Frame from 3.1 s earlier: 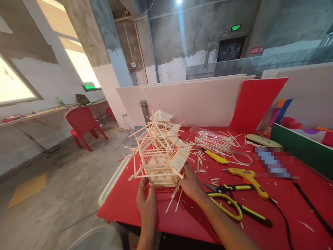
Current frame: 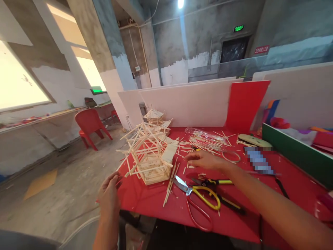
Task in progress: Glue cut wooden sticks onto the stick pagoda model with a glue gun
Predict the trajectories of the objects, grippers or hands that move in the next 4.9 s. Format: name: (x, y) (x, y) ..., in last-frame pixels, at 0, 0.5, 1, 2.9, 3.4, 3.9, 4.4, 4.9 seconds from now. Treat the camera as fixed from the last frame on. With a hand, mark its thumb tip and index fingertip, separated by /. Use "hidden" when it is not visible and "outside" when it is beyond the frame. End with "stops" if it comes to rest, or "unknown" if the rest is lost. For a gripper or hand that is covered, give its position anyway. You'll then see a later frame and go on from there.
large unfinished stick pagoda: (148, 153) (148, 153) (148, 153) (149, 153) (149, 152) (143, 154) (139, 153) (139, 153)
scissors with red and yellow handles: (191, 193) (192, 193) (198, 193) (192, 192) (190, 198) (190, 198) (190, 198) (189, 188)
left hand: (118, 175)/(119, 173) (169, 193)/(167, 192) (175, 188)/(175, 192) (153, 179)/(148, 173) (152, 178)/(147, 174) (149, 180)/(144, 176) (143, 187)/(134, 178) (178, 194)/(177, 189)
right hand: (187, 164)/(185, 161) (200, 207)/(196, 189) (200, 202)/(200, 186) (193, 204)/(196, 191) (177, 174)/(173, 161) unknown

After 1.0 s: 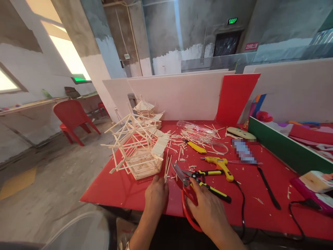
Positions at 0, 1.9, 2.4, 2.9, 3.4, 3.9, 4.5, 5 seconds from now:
large unfinished stick pagoda: (137, 146) (138, 148) (138, 147) (131, 149) (126, 148) stops
scissors with red and yellow handles: (187, 185) (182, 184) (180, 190) (180, 190) (180, 190) (179, 181) (176, 177) (176, 177)
black and yellow pliers: (199, 175) (199, 175) (199, 175) (199, 175) (199, 175) (199, 175) (197, 175) (206, 176)
left hand: (165, 182)/(165, 186) (142, 174)/(137, 168) (141, 173)/(136, 169) (138, 175)/(133, 172) (131, 183)/(121, 174) (168, 187)/(167, 182) (166, 181)/(168, 183) (170, 183)/(173, 187)
right hand: (189, 194)/(190, 178) (183, 195)/(186, 183) (167, 167)/(164, 155) unknown

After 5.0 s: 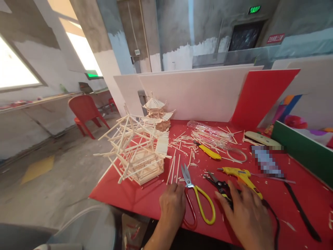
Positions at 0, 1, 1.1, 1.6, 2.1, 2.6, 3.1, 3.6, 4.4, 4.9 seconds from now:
scissors with red and yellow handles: (191, 189) (190, 186) (191, 186) (197, 185) (196, 184) (193, 182) (197, 194) (187, 197) (188, 199) (188, 201)
short wooden stick: hidden (183, 180) (183, 180) (183, 180) (183, 180) (183, 173) (173, 178) (171, 181) (171, 183) (173, 187)
left hand: (181, 190)/(183, 193) (172, 191)/(171, 192) (173, 189)/(171, 192) (178, 178)/(179, 182) (178, 174)/(181, 176) (180, 175)/(185, 175) (172, 175)/(171, 179) (168, 184)/(171, 186) (174, 185)/(178, 191) (176, 189)/(180, 195)
right hand: (219, 194)/(227, 182) (197, 210)/(195, 187) (200, 211)/(197, 186) (200, 199)/(202, 179) (202, 197)/(201, 178) (198, 196)/(196, 181) (195, 211)/(197, 188) (186, 207)/(185, 183) (183, 211)/(184, 185) (185, 213)/(184, 188)

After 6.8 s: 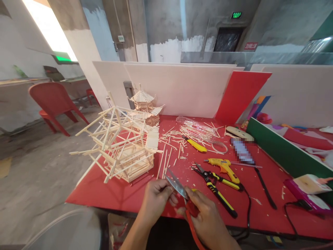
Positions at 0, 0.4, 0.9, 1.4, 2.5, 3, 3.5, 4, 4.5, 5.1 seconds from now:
scissors with red and yellow handles: (186, 197) (187, 183) (175, 170) (175, 170) (175, 170) (183, 177) (185, 179) (180, 188) (180, 189) (177, 191)
short wooden stick: (171, 183) (172, 179) (165, 182) (159, 175) (158, 166) (162, 167) (163, 169) (169, 178) (169, 179) (165, 182)
left hand: (178, 185)/(177, 194) (173, 179)/(173, 184) (172, 187)/(173, 197) (158, 176)/(161, 187) (157, 165)/(159, 170) (164, 170)/(162, 170) (166, 173)/(164, 174) (174, 177)/(172, 181) (174, 179)/(174, 181) (169, 182)/(170, 182)
right hand: (182, 207)/(182, 188) (187, 191)/(189, 177) (170, 180)/(169, 184) (159, 179)/(159, 182) (160, 169)/(159, 176) (190, 190)/(187, 178) (186, 194)/(186, 172) (179, 199)/(178, 178) (179, 199)/(178, 179) (174, 202)/(174, 181)

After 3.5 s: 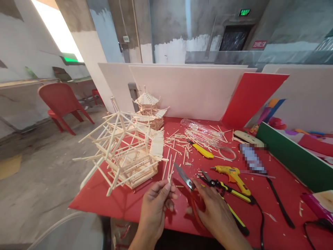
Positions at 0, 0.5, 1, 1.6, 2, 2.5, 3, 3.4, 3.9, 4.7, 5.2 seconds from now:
scissors with red and yellow handles: (191, 187) (186, 198) (187, 199) (183, 201) (181, 201) (179, 201) (179, 201) (177, 202) (179, 202) (184, 205) (184, 204)
short wooden stick: (170, 179) (175, 189) (176, 190) (171, 193) (170, 193) (167, 193) (168, 193) (166, 196) (169, 196) (174, 199) (173, 196)
left hand: (172, 185)/(170, 184) (181, 189)/(179, 192) (181, 191)/(181, 192) (175, 193)/(177, 194) (173, 193)/(175, 194) (170, 194)/(172, 194) (170, 194)/(172, 194) (168, 196)/(172, 197) (171, 196)/(173, 194) (176, 198)/(178, 199) (176, 196)/(177, 198)
right hand: (192, 205)/(192, 180) (185, 211)/(184, 188) (186, 211)/(185, 189) (180, 215)/(180, 191) (179, 216)/(178, 192) (176, 215)/(175, 191) (177, 215)/(175, 192) (179, 217)/(174, 193) (187, 216)/(177, 193) (190, 220)/(181, 195) (190, 220)/(181, 194)

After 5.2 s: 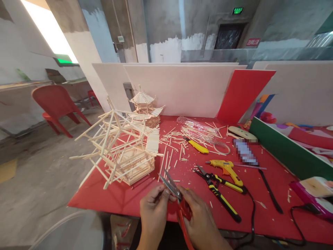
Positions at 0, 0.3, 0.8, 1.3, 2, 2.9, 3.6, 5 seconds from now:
scissors with red and yellow handles: (180, 197) (181, 199) (179, 199) (177, 197) (177, 200) (177, 201) (188, 189) (172, 180)
short wooden stick: (168, 189) (169, 188) (167, 190) (164, 191) (164, 189) (165, 191) (169, 184) (155, 164)
left hand: (171, 189)/(172, 191) (170, 189)/(171, 187) (168, 189)/(170, 189) (167, 189)/(169, 195) (169, 190)/(172, 197) (169, 193)/(172, 203) (172, 186)/(173, 196) (153, 162)/(154, 171)
right hand: (185, 211)/(177, 187) (183, 210)/(175, 190) (183, 211)/(174, 190) (183, 213)/(175, 188) (184, 218)/(175, 190) (183, 219)/(175, 193) (189, 198)/(189, 184) (160, 168)/(157, 165)

